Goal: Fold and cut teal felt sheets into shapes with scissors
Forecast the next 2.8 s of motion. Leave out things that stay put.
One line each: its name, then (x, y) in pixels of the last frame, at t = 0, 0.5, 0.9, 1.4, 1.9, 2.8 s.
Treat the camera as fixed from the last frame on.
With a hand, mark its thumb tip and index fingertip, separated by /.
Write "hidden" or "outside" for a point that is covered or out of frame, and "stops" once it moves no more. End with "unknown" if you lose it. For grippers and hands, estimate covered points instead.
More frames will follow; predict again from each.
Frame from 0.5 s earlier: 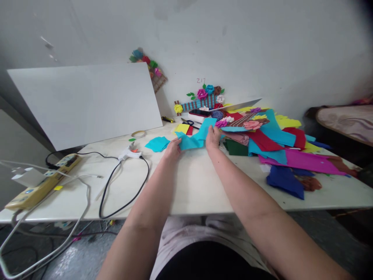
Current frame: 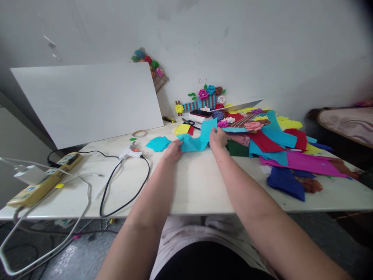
long teal felt strip: (198, 142) (191, 137) (190, 141) stops
left hand: (184, 141)/(187, 137) (182, 140)/(184, 136) (182, 139)/(185, 136) (176, 136)/(185, 135) (174, 135)/(185, 136) (184, 139)/(186, 135)
right hand: (214, 128)/(211, 132) (194, 129)/(194, 131) (191, 136)/(193, 138) (192, 136)/(196, 141) stops

